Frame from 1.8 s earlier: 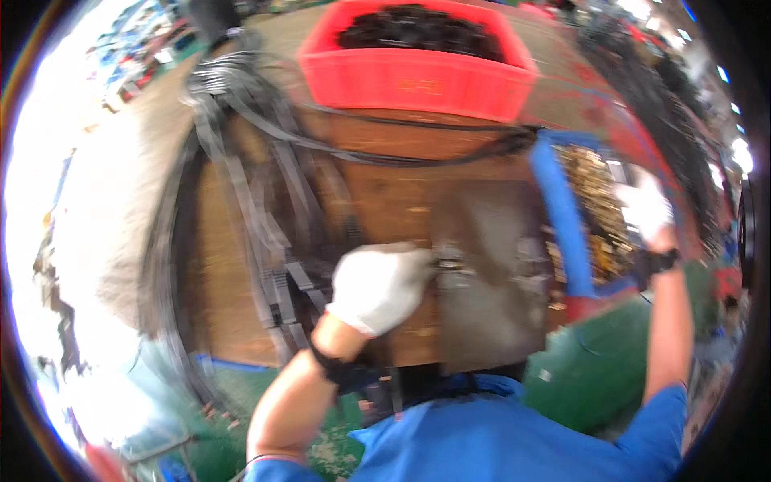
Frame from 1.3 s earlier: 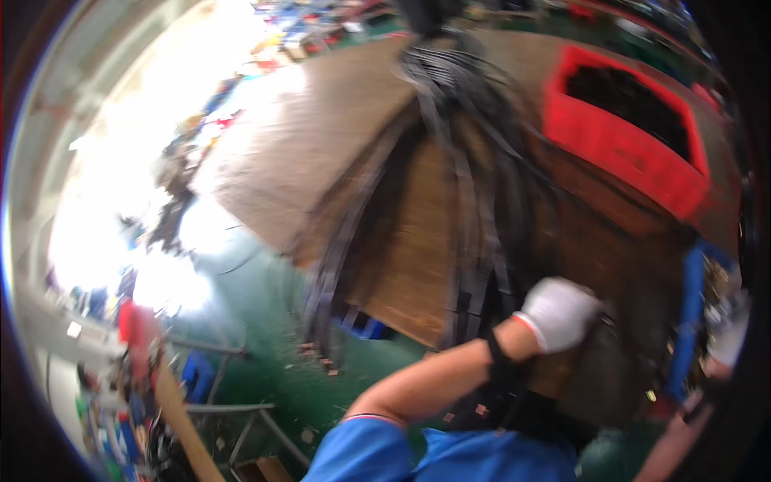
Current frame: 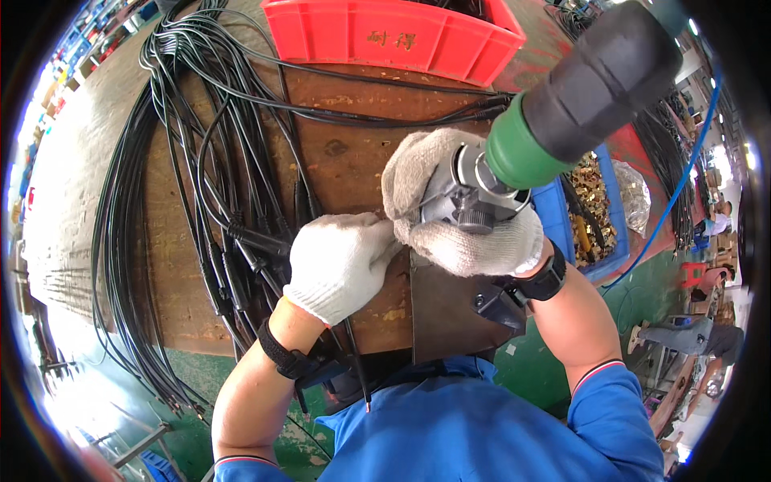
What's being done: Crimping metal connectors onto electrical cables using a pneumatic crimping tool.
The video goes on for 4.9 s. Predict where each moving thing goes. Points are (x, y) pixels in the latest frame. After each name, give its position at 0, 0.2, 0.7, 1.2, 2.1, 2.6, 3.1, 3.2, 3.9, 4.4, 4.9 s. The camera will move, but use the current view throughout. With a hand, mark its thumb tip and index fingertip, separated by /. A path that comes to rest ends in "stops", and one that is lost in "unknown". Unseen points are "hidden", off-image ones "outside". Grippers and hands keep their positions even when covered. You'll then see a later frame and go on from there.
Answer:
silver and green pneumatic tool: (488, 181) (502, 182) (505, 190) (643, 154) (595, 176) stops
black cable with plug sleeve: (263, 245) (263, 241) (261, 241) (262, 241) (257, 248) (281, 240) (332, 202) (356, 213) (368, 244) (409, 259) (432, 281)
small brass connector: hidden hidden hidden (418, 240) (435, 235) (454, 227) (518, 195) (509, 209) (472, 330) (491, 266) (475, 281)
left hand: (388, 243)/(382, 241) (389, 242)/(387, 237) (388, 242)/(386, 236) (392, 242)/(389, 232) (410, 251)/(404, 234) (418, 251)/(418, 227) (323, 217)/(325, 177) (346, 235)/(352, 193) (350, 262)/(364, 219) (395, 285)/(395, 233) (425, 300)/(418, 249)
right hand: (406, 249)/(391, 196) (425, 227)/(413, 176) (422, 229)/(410, 186) (653, 97)/(628, 96) (454, 237)/(434, 232) (464, 214)/(445, 217) (536, 187)/(517, 183) (525, 207)/(507, 196) (478, 362)/(483, 345) (497, 285)/(506, 262) (483, 305)/(488, 278)

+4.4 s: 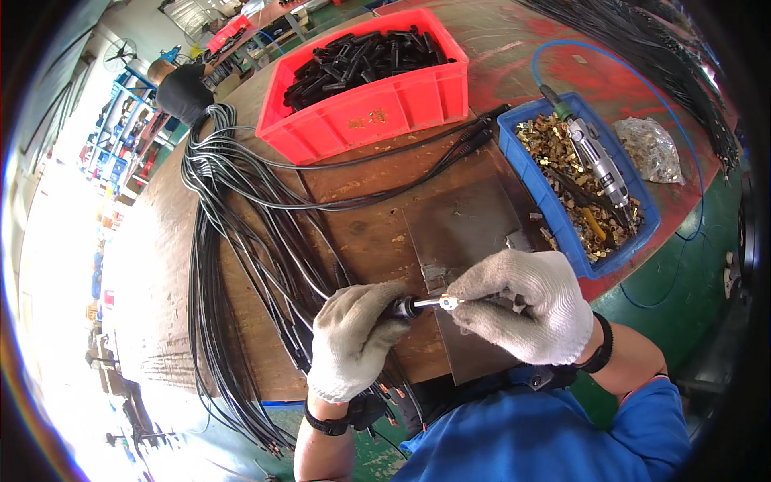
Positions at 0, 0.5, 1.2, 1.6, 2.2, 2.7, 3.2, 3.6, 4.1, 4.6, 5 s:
black cable with plug sleeve: (398, 308) (419, 320) (417, 281) (382, 242) (393, 229) (411, 275) (425, 304) (438, 285) (436, 283) (421, 295) (413, 300)
small brass connector: (448, 302) (446, 315) (459, 257) (457, 263) (455, 272) (452, 280) (426, 316) (469, 296) (451, 303) (435, 308) (419, 314)
left hand: (408, 326)/(396, 288) (430, 333)/(411, 297) (433, 293)/(424, 260) (334, 190)/(389, 177) (416, 204)/(429, 199) (343, 239)/(403, 245) (375, 259)/(422, 262) (379, 270)/(414, 261) (411, 285)/(415, 269) (376, 280)/(402, 269) (382, 284)/(407, 265)
right hand: (460, 315)/(458, 298) (458, 332)/(457, 310) (442, 262)/(437, 259) (436, 211)/(418, 227) (402, 199)/(393, 211) (431, 310)/(430, 256) (412, 335)/(415, 297) (446, 327)/(442, 281) (466, 294)/(465, 276) (469, 290)/(467, 258) (422, 341)/(408, 274)

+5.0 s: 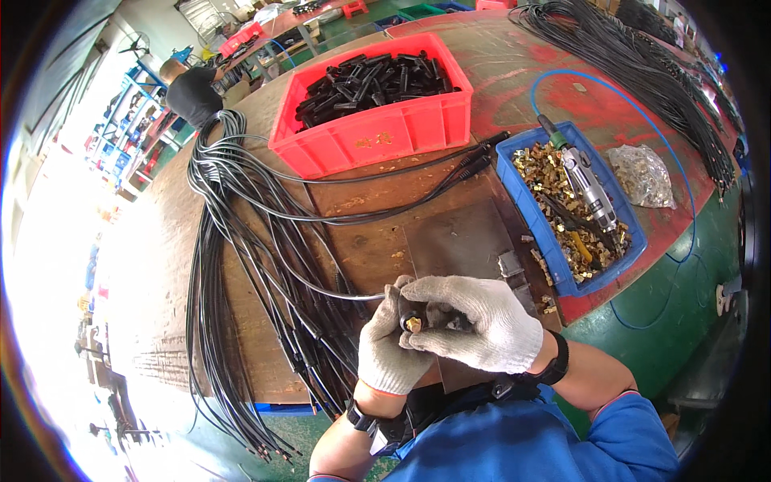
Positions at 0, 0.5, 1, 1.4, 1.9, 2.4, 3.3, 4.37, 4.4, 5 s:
black cable with plug sleeve: (407, 313) (470, 148) stops
black cable with plug sleeve: hidden (345, 294) (362, 320) (368, 342) (334, 330) (325, 313) (311, 327) (300, 326) stops
left hand: (380, 296)/(404, 280) (295, 295)/(333, 286) (296, 328)/(306, 323) (390, 345)/(390, 317) (400, 346)/(403, 324) (409, 327)/(406, 319) (407, 311)/(406, 294) (406, 312)/(411, 290) (406, 312)/(411, 290) (417, 309)/(413, 301)
right hand: (416, 347)/(406, 287) (550, 137)/(532, 151) (381, 371)/(400, 355) (390, 368)/(391, 358) (421, 340)/(426, 328) (509, 283)/(499, 272) (566, 185)/(554, 169) (460, 279)/(445, 270) (461, 279)/(446, 269) (448, 298)/(439, 290)

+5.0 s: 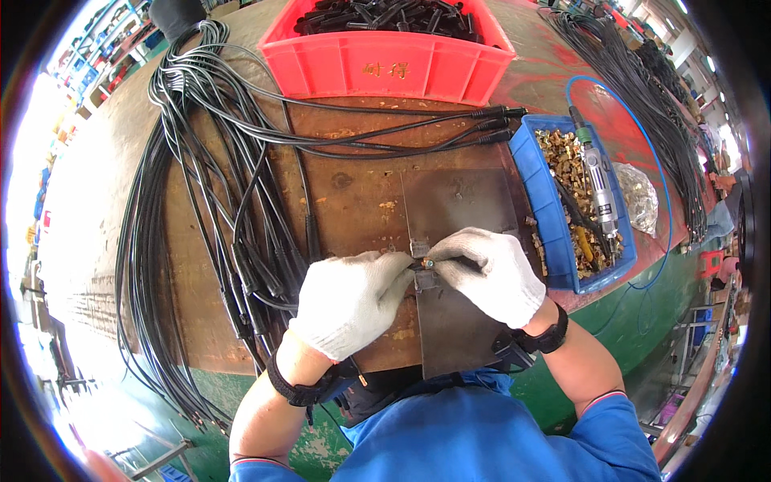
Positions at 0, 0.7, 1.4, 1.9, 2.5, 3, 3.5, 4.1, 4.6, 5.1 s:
silver and green pneumatic tool: (598, 181) (598, 181) (602, 176) (659, 170) (516, 194) (492, 230) (497, 209) (508, 206) (493, 232) (495, 218)
right hand: (444, 269)/(434, 257) (432, 263)/(426, 254) (596, 196)/(609, 174) (681, 147)/(647, 104) (454, 229)/(453, 178) (432, 288)/(420, 249) (437, 260)/(415, 191) (488, 283)/(465, 244) (445, 313)/(439, 276) (414, 273)/(420, 253)

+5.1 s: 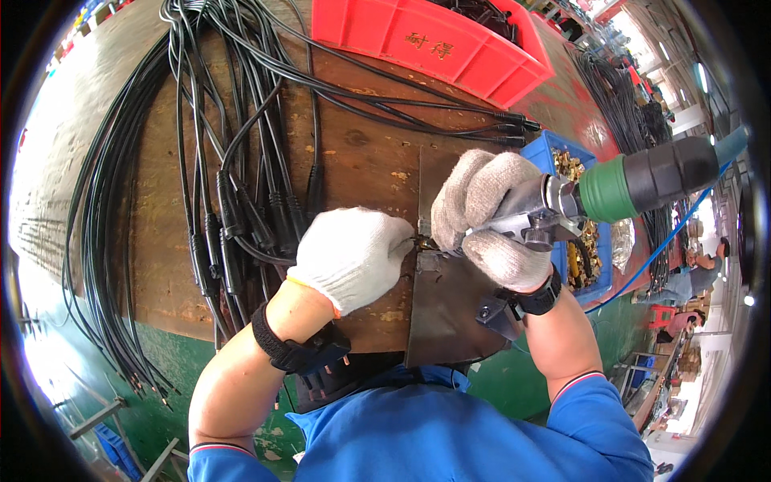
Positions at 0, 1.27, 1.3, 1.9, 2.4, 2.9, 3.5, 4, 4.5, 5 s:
silver and green pneumatic tool: (536, 211) (603, 198) (599, 198) (595, 209) stops
black cable with plug sleeve: (234, 223) (261, 238) (259, 237) (293, 238) (302, 206) (393, 185) (519, 281) (550, 304) (561, 312) (545, 298)
small brass connector: (428, 243) (417, 244) (417, 245) (456, 243) (489, 228) (588, 205) (567, 276) (575, 307) (561, 320) (534, 296)
left hand: (403, 245)/(399, 243) (397, 245)/(390, 239) (398, 244)/(391, 239) (432, 258)/(422, 239) (427, 269)/(433, 228) (355, 206)/(373, 163) (448, 303)/(469, 241) (466, 319)/(443, 263) (478, 332)/(461, 279) (487, 318)/(494, 267)
right hand: (441, 249)/(458, 228) (598, 168)/(596, 170) (590, 175)/(589, 177) (470, 247)/(447, 239) (503, 222)/(480, 220) (606, 200)/(586, 191) (567, 293)/(574, 274) (572, 321)/(586, 301) (562, 335)/(569, 318) (535, 304)/(542, 289)

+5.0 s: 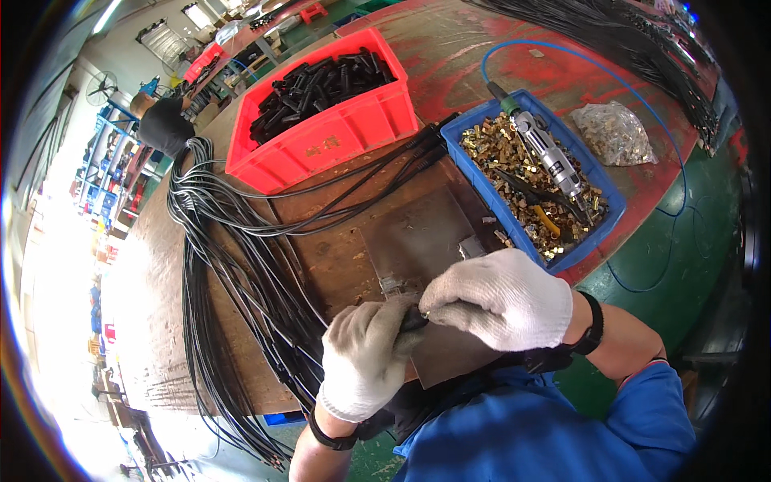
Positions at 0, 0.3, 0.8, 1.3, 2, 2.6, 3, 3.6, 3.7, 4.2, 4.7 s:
black cable with plug sleeve: (407, 322) (398, 305) (353, 269) (357, 261) (395, 307) (406, 314) (427, 125) stops
black cable with plug sleeve: (310, 299) (310, 299) (310, 299) (310, 299) (310, 299) (310, 299) (310, 299) (330, 317) (327, 321) (357, 313) (318, 317)
small brass connector: (426, 315) hidden hidden hidden (408, 313) (404, 328) hidden hidden hidden hidden hidden
left hand: (423, 339)/(409, 299) (404, 322)/(392, 262) (275, 243)/(332, 209) (366, 229)/(384, 225) (324, 274)/(372, 278) (352, 277)/(391, 279) (242, 323)/(271, 319) (301, 335)/(302, 325) (310, 326)/(309, 313) (349, 322)/(345, 297) (366, 331)/(370, 313)
right hand: (435, 319)/(433, 306) (422, 298)/(411, 285) (375, 243)/(365, 255) (350, 221)/(350, 242) (383, 340)/(379, 294) (383, 344)/(377, 312) (404, 200)/(401, 193) (345, 363)/(362, 351) (347, 360)/(361, 346) (353, 340)/(362, 342) (413, 314)/(414, 305)

